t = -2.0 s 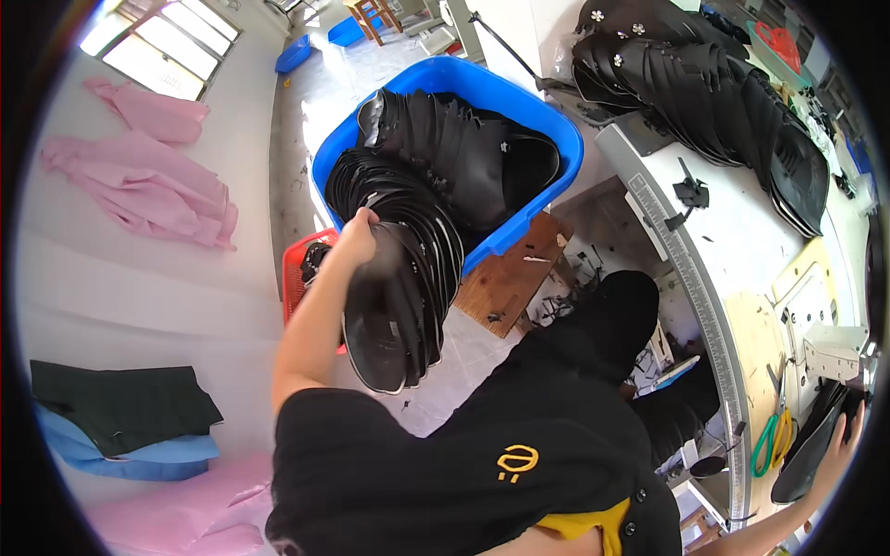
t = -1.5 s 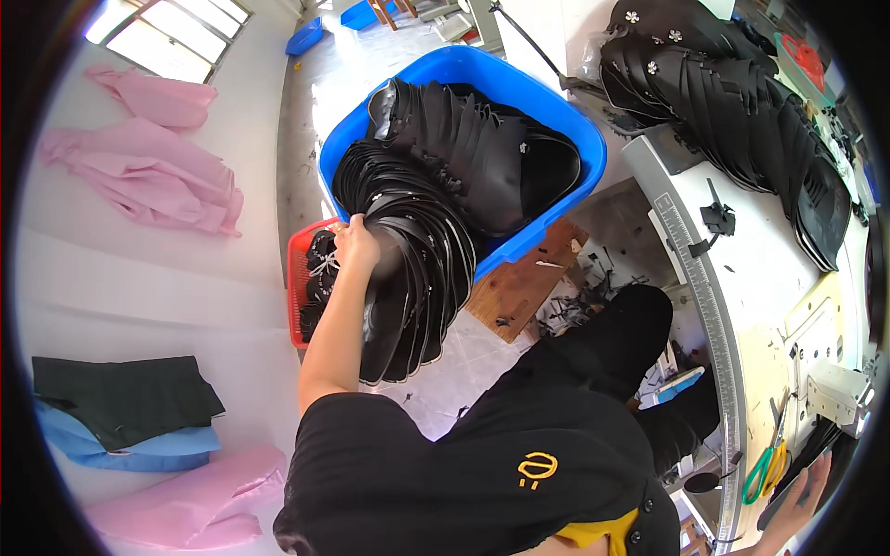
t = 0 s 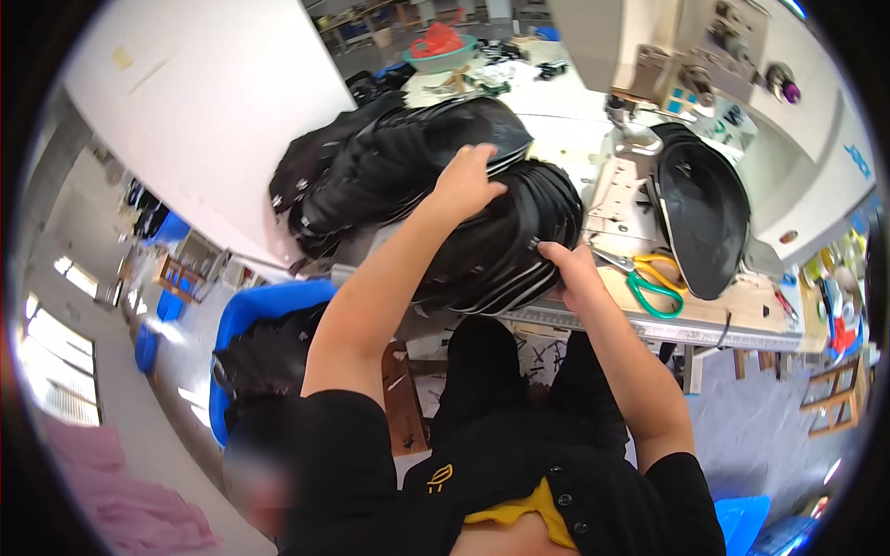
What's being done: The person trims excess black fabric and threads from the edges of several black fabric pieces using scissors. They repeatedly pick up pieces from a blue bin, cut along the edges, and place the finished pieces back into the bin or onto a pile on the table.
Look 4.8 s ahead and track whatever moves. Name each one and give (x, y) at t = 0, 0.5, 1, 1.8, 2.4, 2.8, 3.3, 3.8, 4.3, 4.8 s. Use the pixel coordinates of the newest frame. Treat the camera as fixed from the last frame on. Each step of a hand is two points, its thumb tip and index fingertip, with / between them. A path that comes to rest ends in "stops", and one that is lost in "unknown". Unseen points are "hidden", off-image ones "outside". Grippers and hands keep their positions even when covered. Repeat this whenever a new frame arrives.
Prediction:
stack of black shoe uppers with flower ornaments: (501, 239) (497, 239) (491, 238) (653, 244) outside outside outside hidden hidden hidden
short stack of black shoe uppers: (699, 208) (699, 208) (699, 208) (699, 208) (699, 208) (699, 208) (699, 208) (699, 208) (699, 208) (715, 236)
left hand: (493, 180)/(489, 149) (511, 220)/(518, 212) (459, 236)/(488, 200) (544, 374)/(599, 275) (661, 458)/(688, 446) (622, 403)/(640, 389) (569, 415)/(585, 396) (572, 416)/(594, 396) (512, 311)/(517, 294) (526, 281)/(527, 271)
right hand: (535, 247)/(545, 221) (547, 258)/(555, 224) (554, 251)/(562, 226) (569, 333)/(692, 281) outside outside (609, 449)/(619, 455) (690, 416)/(697, 407) (667, 250)/(685, 213) (714, 185)/(731, 166)

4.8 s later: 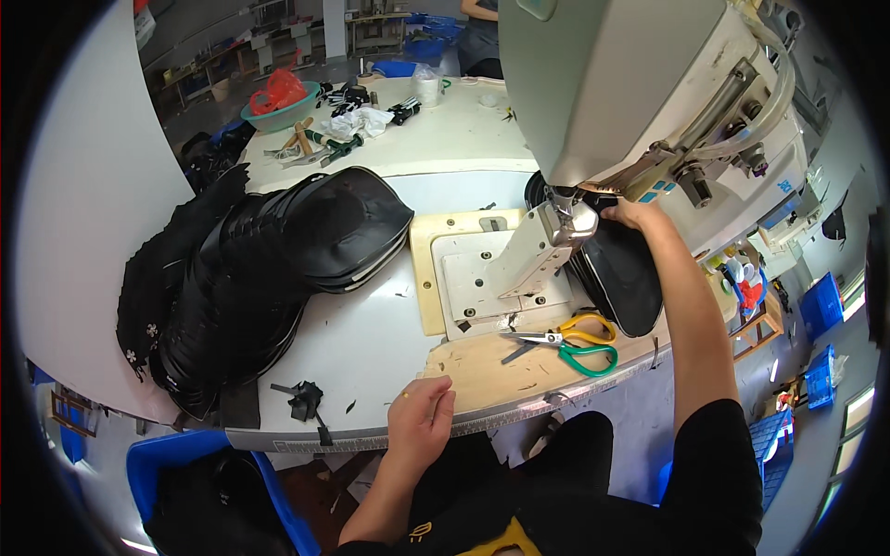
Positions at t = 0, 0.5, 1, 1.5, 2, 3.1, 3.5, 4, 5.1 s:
green and yellow scissors: (570, 343) (570, 343) (570, 343) (560, 338) (568, 348) (529, 365) (537, 359) (542, 371) (498, 451)
single black shoe upper: (348, 225) (348, 225) (348, 225) (344, 217) (388, 290) (464, 374) (474, 377) (486, 383) (458, 367)
short stack of black shoe uppers: (615, 264) (593, 255) (601, 256) (612, 254) stops
left hand: (452, 393)/(449, 383) (453, 393)/(454, 389) (371, 259)/(366, 237) (295, 216)/(294, 213) (334, 297)/(328, 289) (425, 346)/(434, 341) (437, 347)/(445, 342) (465, 343)/(460, 333) (432, 423)/(360, 392)
right hand: (606, 215)/(618, 190) (589, 190)/(591, 180) (606, 198)/(608, 181) (567, 359)/(567, 332) (562, 372)/(571, 333) (531, 393)/(520, 349) (542, 372)/(527, 345) (546, 387)/(538, 353) (497, 464)/(492, 428)

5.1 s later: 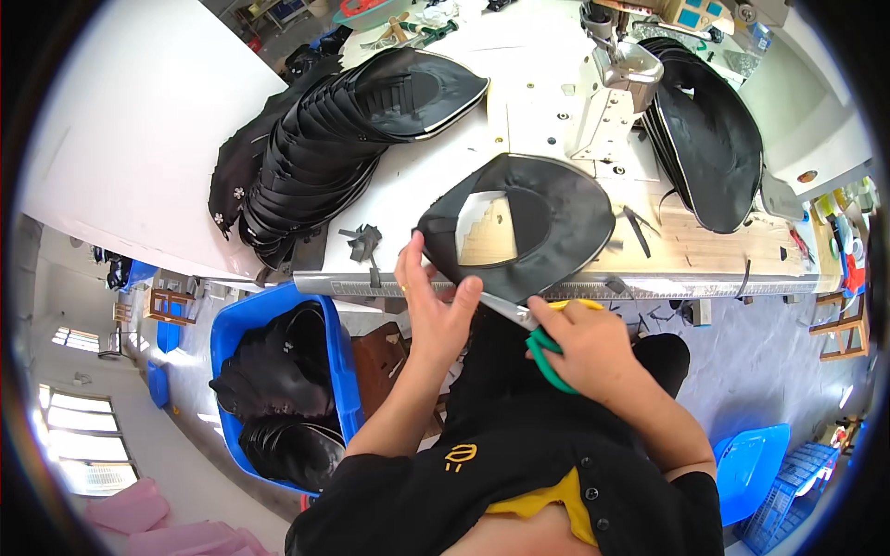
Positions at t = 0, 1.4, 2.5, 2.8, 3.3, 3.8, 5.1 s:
green and yellow scissors: (540, 328) (571, 228) (570, 258) (589, 243) (663, 235) (577, 227) (572, 207)
single black shoe upper: (521, 227) (520, 265) (491, 294) (497, 289) (577, 288) (431, 240) (419, 270)
left hand: (478, 278)/(415, 237) (465, 183)/(453, 162) (459, 308)/(446, 284) (459, 305)/(459, 287) (524, 331)/(525, 315) (416, 258)/(412, 242) (382, 293)/(378, 274)
right hand: (536, 345)/(539, 299) (568, 251)/(587, 200) (549, 270)/(579, 219) (562, 261)/(588, 212) (615, 253)/(629, 222) (583, 249)/(588, 205) (573, 209)/(570, 185)

